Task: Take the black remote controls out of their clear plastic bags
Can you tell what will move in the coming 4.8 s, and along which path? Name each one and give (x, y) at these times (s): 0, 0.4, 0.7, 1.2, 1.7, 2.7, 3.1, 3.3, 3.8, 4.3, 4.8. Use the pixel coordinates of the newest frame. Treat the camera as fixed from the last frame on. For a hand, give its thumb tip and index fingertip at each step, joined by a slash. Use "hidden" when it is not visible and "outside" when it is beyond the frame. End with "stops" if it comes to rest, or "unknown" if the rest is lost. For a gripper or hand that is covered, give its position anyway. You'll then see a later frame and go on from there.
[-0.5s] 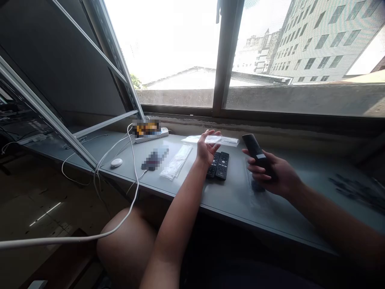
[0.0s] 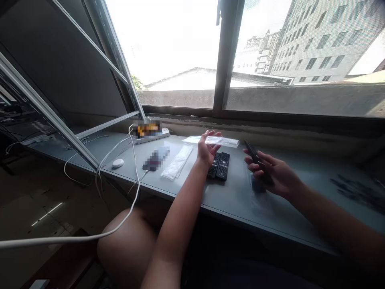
black remote control: (257, 160) (263, 161) (257, 160) (258, 161) (265, 158) (260, 157) (253, 158) (259, 155) (252, 156) (253, 165) (249, 153)
clear plastic bag: (211, 141) (211, 141) (211, 141) (211, 141) (211, 141) (211, 141) (210, 141) (209, 141) (207, 138) (204, 140) (203, 139)
left hand: (208, 131)/(214, 132) (208, 131)/(213, 131) (208, 131)/(214, 131) (208, 131)/(214, 131) (208, 131)/(214, 131) (208, 131)/(214, 131) (208, 131)/(214, 132) (208, 131)/(214, 132) (204, 133)/(207, 132) (201, 134)/(202, 135) (193, 137)/(199, 131)
right hand: (258, 155)/(247, 150) (260, 153)/(247, 150) (260, 153)/(247, 151) (259, 153)/(248, 151) (260, 153)/(251, 151) (260, 153)/(248, 148) (259, 153)/(248, 153) (259, 155)/(249, 150) (252, 160)/(250, 156) (247, 169)/(248, 162) (253, 157)/(249, 151)

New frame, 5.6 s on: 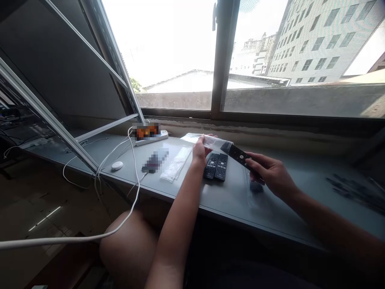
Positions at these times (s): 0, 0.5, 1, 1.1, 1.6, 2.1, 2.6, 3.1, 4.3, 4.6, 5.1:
black remote control: (241, 157) (239, 157) (233, 156) (234, 156) (237, 146) (237, 146) (219, 145) (214, 143) (219, 137) (226, 130) (268, 161)
clear plastic bag: (208, 141) (217, 141) (211, 138) (213, 139) (225, 134) (230, 138) (209, 139) (206, 138) (217, 135) (226, 127) (269, 161)
left hand: (205, 133)/(212, 136) (233, 143)/(231, 146) (226, 138)/(224, 142) (229, 139)/(227, 144) (232, 141)/(227, 148) (241, 152)/(237, 157) (219, 135)/(221, 137) (218, 135)/(220, 137) (234, 145)/(236, 144) (234, 148)/(234, 137) (234, 160)/(246, 153)
right hand: (246, 161)/(242, 154) (246, 158)/(244, 151) (241, 162)/(244, 171) (242, 162)/(244, 170) (246, 158)/(246, 165) (247, 157)/(247, 165) (242, 162)/(238, 158) (242, 168)/(233, 160) (248, 163)/(239, 161) (248, 159)/(244, 153) (245, 161)/(246, 153)

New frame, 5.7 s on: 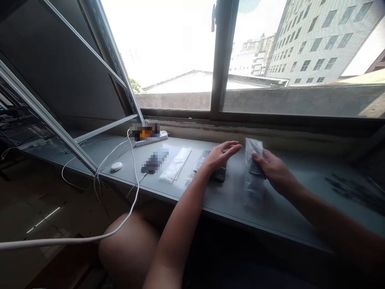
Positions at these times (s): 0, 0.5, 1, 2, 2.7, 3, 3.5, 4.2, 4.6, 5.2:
black remote control: (256, 162) (242, 168) (238, 175) (242, 177) stops
clear plastic bag: (255, 167) (244, 175) (239, 179) (243, 182) stops
clear plastic bag: (176, 165) (176, 165) (176, 165) (176, 167) (178, 166) (204, 152) (234, 161) (254, 137) (218, 141) (219, 146)
left hand: (240, 148)/(240, 144) (235, 155)/(235, 150) (227, 148)/(228, 147) (190, 152)/(189, 151) (187, 149)/(188, 146) (213, 143)/(218, 142) (237, 157)/(241, 157) (230, 147)/(235, 146) (221, 143)/(219, 140) (219, 138)/(218, 137)
right hand: (251, 153)/(248, 150) (239, 169)/(234, 165) (236, 176)/(231, 169) (236, 175)/(230, 167) (235, 176)/(230, 167) (237, 172)/(233, 160) (244, 165)/(236, 157) (260, 155)/(261, 138) (243, 167)/(238, 153) (241, 169)/(234, 161)

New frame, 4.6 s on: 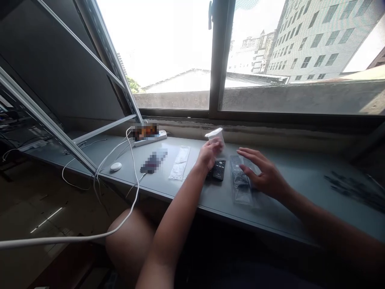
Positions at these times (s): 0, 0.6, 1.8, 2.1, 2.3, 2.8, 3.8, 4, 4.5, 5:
clear plastic bag: (215, 140) (217, 145) (214, 139) (214, 142) (217, 143) (212, 144) (218, 146) (217, 146) (227, 149) (228, 150)
left hand: (220, 142)/(218, 139) (218, 137)/(216, 136) (230, 141)/(229, 145) (231, 142)/(230, 147) (235, 145)/(233, 149) (227, 140)/(228, 145) (236, 146)/(235, 149) (230, 142)/(233, 148) (218, 137)/(228, 142) (219, 136)/(229, 140)
right hand: (242, 166)/(236, 152) (239, 168)/(232, 160) (244, 165)/(239, 152) (243, 166)/(238, 152) (242, 167)/(237, 153) (243, 166)/(238, 151) (242, 166)/(235, 159) (242, 167)/(235, 159) (244, 167)/(235, 158) (241, 171)/(232, 160)

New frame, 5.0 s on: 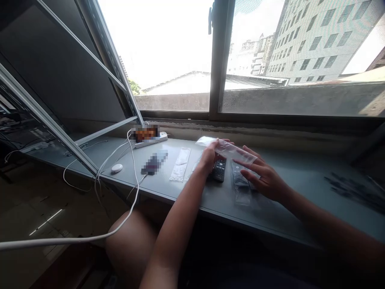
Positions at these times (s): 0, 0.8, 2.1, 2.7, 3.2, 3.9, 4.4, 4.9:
clear plastic bag: (229, 152) (225, 149) (223, 150) (223, 150) (222, 150) (214, 146) (196, 137) (198, 140)
left hand: (219, 138)/(229, 141) (203, 136)/(215, 137) (224, 142)/(226, 144) (224, 141)/(226, 143) (224, 142)/(227, 144) (217, 140)/(219, 140) (197, 131)/(200, 130) (201, 136)/(204, 135)
right hand: (242, 172)/(232, 161) (243, 169)/(235, 154) (240, 171)/(232, 159) (239, 171)/(232, 160) (240, 172)/(232, 161) (244, 167)/(237, 157) (225, 175)/(220, 166) (218, 169)/(216, 164)

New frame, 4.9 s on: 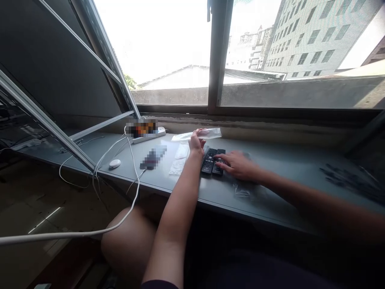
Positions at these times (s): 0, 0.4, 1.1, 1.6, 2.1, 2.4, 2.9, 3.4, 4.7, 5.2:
black remote control: (219, 162) (224, 163) (248, 148) (244, 151) (248, 151) (249, 147) (250, 148) (247, 150) (246, 151) (244, 152)
right hand: (216, 163)/(214, 158) (216, 160)/(220, 165) (249, 143)/(239, 144) (248, 145)/(238, 145) (251, 144)/(238, 144) (250, 144)/(236, 144) (249, 146)/(239, 141) (250, 145)/(238, 142) (245, 148)/(234, 146) (246, 147)/(235, 147)

